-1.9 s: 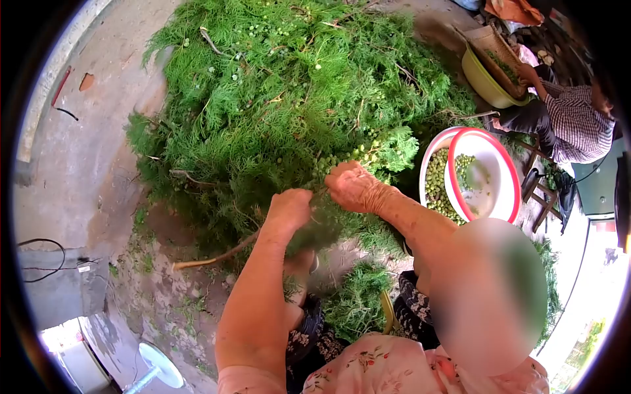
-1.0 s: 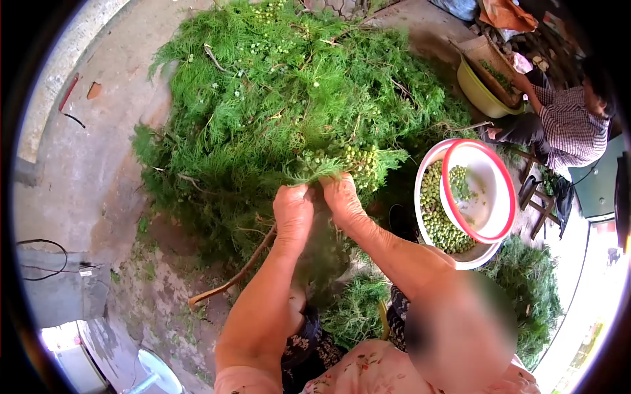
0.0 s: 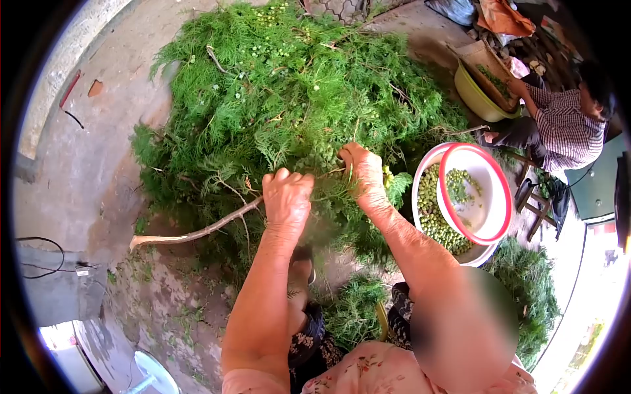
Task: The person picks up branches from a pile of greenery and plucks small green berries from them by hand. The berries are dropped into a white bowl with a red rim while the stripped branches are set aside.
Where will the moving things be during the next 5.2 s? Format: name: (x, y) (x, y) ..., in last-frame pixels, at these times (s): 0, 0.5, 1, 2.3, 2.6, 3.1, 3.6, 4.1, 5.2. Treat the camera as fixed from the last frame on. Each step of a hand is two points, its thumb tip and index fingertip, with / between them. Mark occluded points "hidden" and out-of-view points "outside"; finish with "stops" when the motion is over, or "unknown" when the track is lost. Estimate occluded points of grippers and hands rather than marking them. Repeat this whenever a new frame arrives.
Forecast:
large cypress branch with long brown stem: (296, 185) (298, 175) (286, 199) hidden hidden hidden hidden hidden hidden
small cypress sprig with green berries: (383, 182) (398, 179) (405, 166) (377, 246) (389, 228) (383, 214) (393, 204) (440, 207) (557, 199)
white bowl with red rim: (475, 193) (475, 193) (475, 193) (475, 193) (475, 193) (473, 195) (465, 197) (452, 214) (498, 238)
left hand: (298, 192)/(307, 187) (297, 181)/(306, 176) (273, 182)/(272, 167) (371, 288)/(373, 279) (371, 272)/(375, 266) (370, 251)/(374, 249) (379, 239)/(382, 237) (414, 241)/(421, 243) (528, 238)/(525, 250)
right hand: (342, 153)/(343, 155) (399, 139)/(396, 140) (433, 131)/(427, 129) (394, 320)/(394, 312) (439, 258)/(438, 253) (478, 233)/(472, 233) (469, 233)/(464, 232) (466, 261)/(457, 259) (529, 277)/(544, 254)

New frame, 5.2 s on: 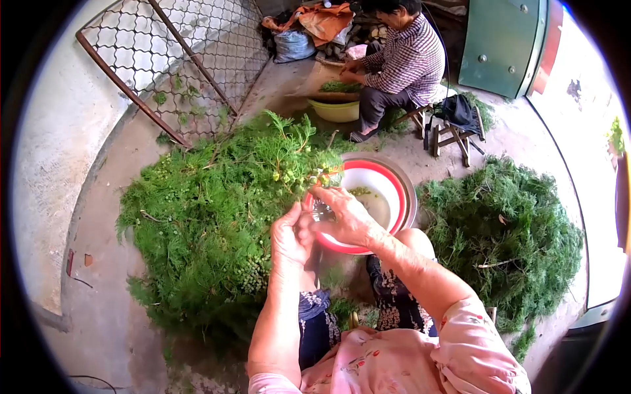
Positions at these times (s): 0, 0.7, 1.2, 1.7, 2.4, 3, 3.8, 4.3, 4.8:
small cypress sprig with green berries: (294, 160) (322, 146) (331, 148) (330, 144) (323, 138) (335, 131) (317, 139) (309, 132) (333, 131)
left hand: (295, 201)/(302, 208) (326, 172)/(325, 173) (332, 168)/(334, 175) (333, 162)/(338, 168) (326, 159)/(332, 164) (336, 155)/(336, 160) (317, 159)/(322, 162) (309, 153)/(317, 155) (332, 155)/(336, 158)
right hand: (318, 219)/(319, 196) (328, 175)/(327, 185) (337, 174)/(334, 185) (350, 167)/(341, 176) (359, 163)/(352, 169) (341, 171)/(342, 175) (343, 180)/(344, 186) (364, 173)/(360, 172) (356, 153)/(358, 146)

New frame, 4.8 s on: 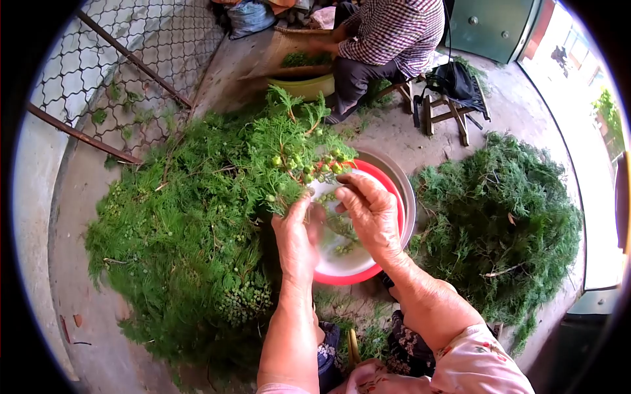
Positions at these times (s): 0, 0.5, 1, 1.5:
small cypress sprig with green berries: (298, 150) (327, 145) (335, 149) (304, 159)
left hand: (300, 194)/(308, 194) (329, 198)/(336, 202) (329, 199)/(338, 205) (309, 207)/(313, 209)
right hand: (340, 193)/(341, 177) (338, 186)/(345, 168) (355, 181)/(353, 175) (346, 200)/(344, 194)

